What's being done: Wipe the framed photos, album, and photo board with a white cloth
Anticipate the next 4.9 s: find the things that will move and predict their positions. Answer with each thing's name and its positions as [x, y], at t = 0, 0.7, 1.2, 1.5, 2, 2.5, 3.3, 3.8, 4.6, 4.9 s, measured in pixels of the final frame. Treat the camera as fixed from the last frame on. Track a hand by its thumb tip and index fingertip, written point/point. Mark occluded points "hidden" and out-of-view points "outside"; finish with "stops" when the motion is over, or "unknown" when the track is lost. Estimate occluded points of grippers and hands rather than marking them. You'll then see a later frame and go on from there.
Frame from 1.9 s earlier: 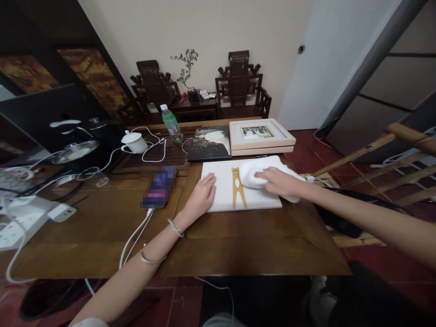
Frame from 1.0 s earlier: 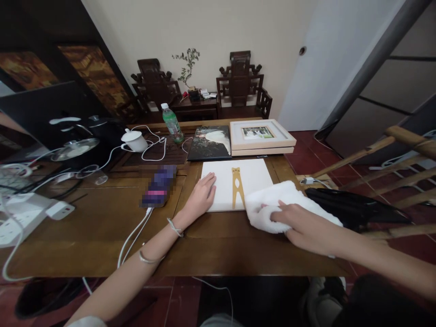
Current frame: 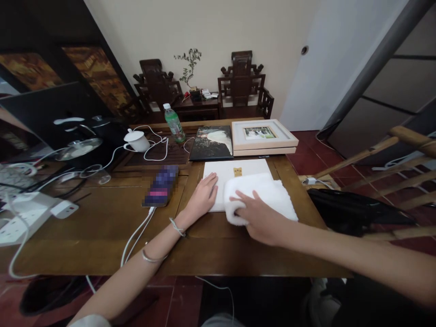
white cloth: [259, 198] [245, 168] [255, 209] [248, 181] [234, 187] [249, 176] [244, 164] [281, 189] [268, 167] [283, 198]
left hand: [217, 187]/[221, 178] [217, 187]/[220, 178] [217, 187]/[221, 178] [217, 187]/[222, 178] [205, 175]/[212, 167] [217, 184]/[221, 176] stops
right hand: [253, 222]/[236, 219] [238, 177]/[227, 176] [248, 235]/[230, 232] [240, 196]/[229, 194] [230, 209]/[218, 214] [244, 189]/[235, 192] [234, 164]/[228, 166] [288, 206]/[273, 208] [267, 174]/[258, 175] [292, 221]/[270, 221]

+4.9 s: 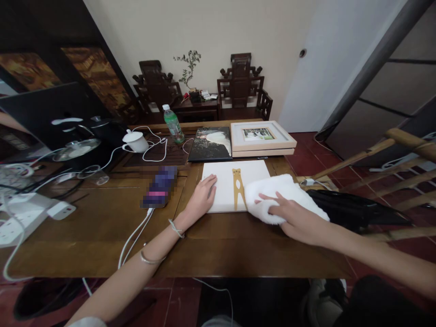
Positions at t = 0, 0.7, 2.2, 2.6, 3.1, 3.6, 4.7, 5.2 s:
white cloth: [281, 199] [263, 165] [250, 180] [256, 202] [245, 170] [255, 210] [245, 195] [226, 165]
right hand: [290, 222]/[268, 222] [261, 172]/[252, 172] [245, 199]/[230, 195] [254, 228]/[236, 224] [237, 182]/[226, 178] [253, 238]/[237, 238] [243, 214]/[235, 219] [217, 168]/[215, 168]

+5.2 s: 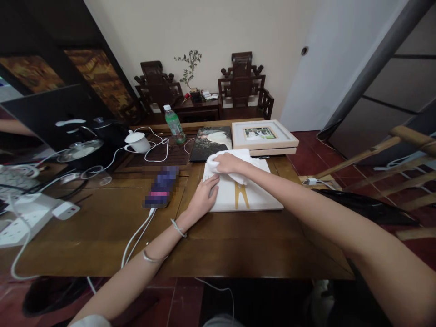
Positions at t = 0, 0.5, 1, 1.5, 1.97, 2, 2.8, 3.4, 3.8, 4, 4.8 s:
white cloth: [228, 164] [253, 163] [280, 191] [266, 164] [278, 185] [279, 189] [258, 169] [262, 203] [246, 169] [246, 171] [246, 173]
right hand: [218, 168]/[216, 168] [245, 163]/[236, 163] [290, 213]/[273, 217] [266, 172]/[257, 174] [282, 204]/[268, 205] [286, 210]/[270, 211] [247, 176]/[237, 172] [258, 229]/[243, 231] [240, 177]/[230, 179] [241, 181]/[229, 182] [236, 183]/[226, 182]

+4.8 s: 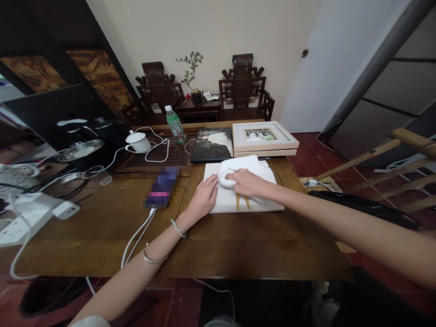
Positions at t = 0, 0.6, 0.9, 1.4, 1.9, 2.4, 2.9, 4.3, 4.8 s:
white cloth: [247, 174] [238, 200] [249, 178] [223, 166] [263, 164] [284, 196] [266, 163] [272, 176] [283, 200]
left hand: [218, 187]/[221, 178] [210, 178]/[217, 170] [214, 185]/[220, 177] [215, 186]/[223, 181] [216, 187]/[221, 180] [218, 188]/[222, 179] stops
right hand: [237, 184]/[226, 183] [238, 222]/[229, 230] [241, 193]/[234, 195] [211, 171]/[207, 173] [257, 163]/[249, 164] [289, 207]/[281, 212] [263, 165]/[253, 165] [272, 187]/[262, 188] [291, 210]/[279, 214]

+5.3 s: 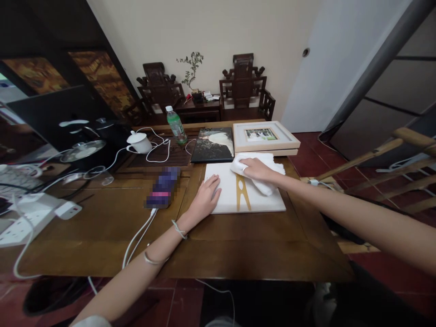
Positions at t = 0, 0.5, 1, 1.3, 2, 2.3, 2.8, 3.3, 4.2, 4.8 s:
white cloth: [258, 169] [261, 204] [250, 175] [248, 171] [252, 190] [244, 170] [241, 205] [246, 167] [278, 171] [275, 178]
left hand: [220, 189]/[223, 180] [220, 190]/[223, 180] [220, 189]/[224, 180] [220, 189]/[223, 179] [219, 189]/[223, 180] [216, 182]/[220, 172] [212, 179]/[218, 173] [218, 188]/[225, 183] stops
right hand: [247, 170]/[238, 170] [259, 229]/[241, 231] [243, 182]/[235, 186] [237, 176]/[229, 178] [246, 203]/[237, 205] [232, 178]/[223, 175] [240, 228]/[231, 235] [232, 173]/[227, 174] [275, 174]/[269, 176] [279, 188]/[272, 191]

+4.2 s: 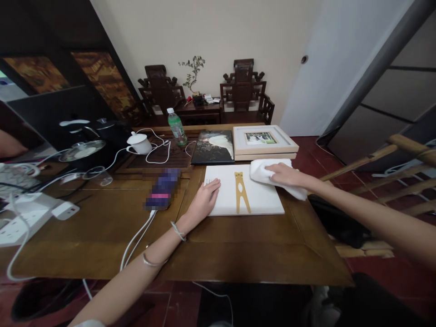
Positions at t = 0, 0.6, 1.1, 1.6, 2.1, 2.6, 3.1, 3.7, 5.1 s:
white cloth: [277, 174] [275, 182] [269, 172] [284, 207] [266, 168] [279, 191] [280, 194] [254, 179] [254, 204]
right hand: [274, 177]/[268, 179] [278, 191]/[272, 194] [269, 181]/[263, 183] [296, 227]/[286, 231] [265, 172]/[255, 172] [280, 203]/[273, 205] [286, 207]/[280, 210] [246, 188]/[235, 187] [248, 221]/[234, 221]

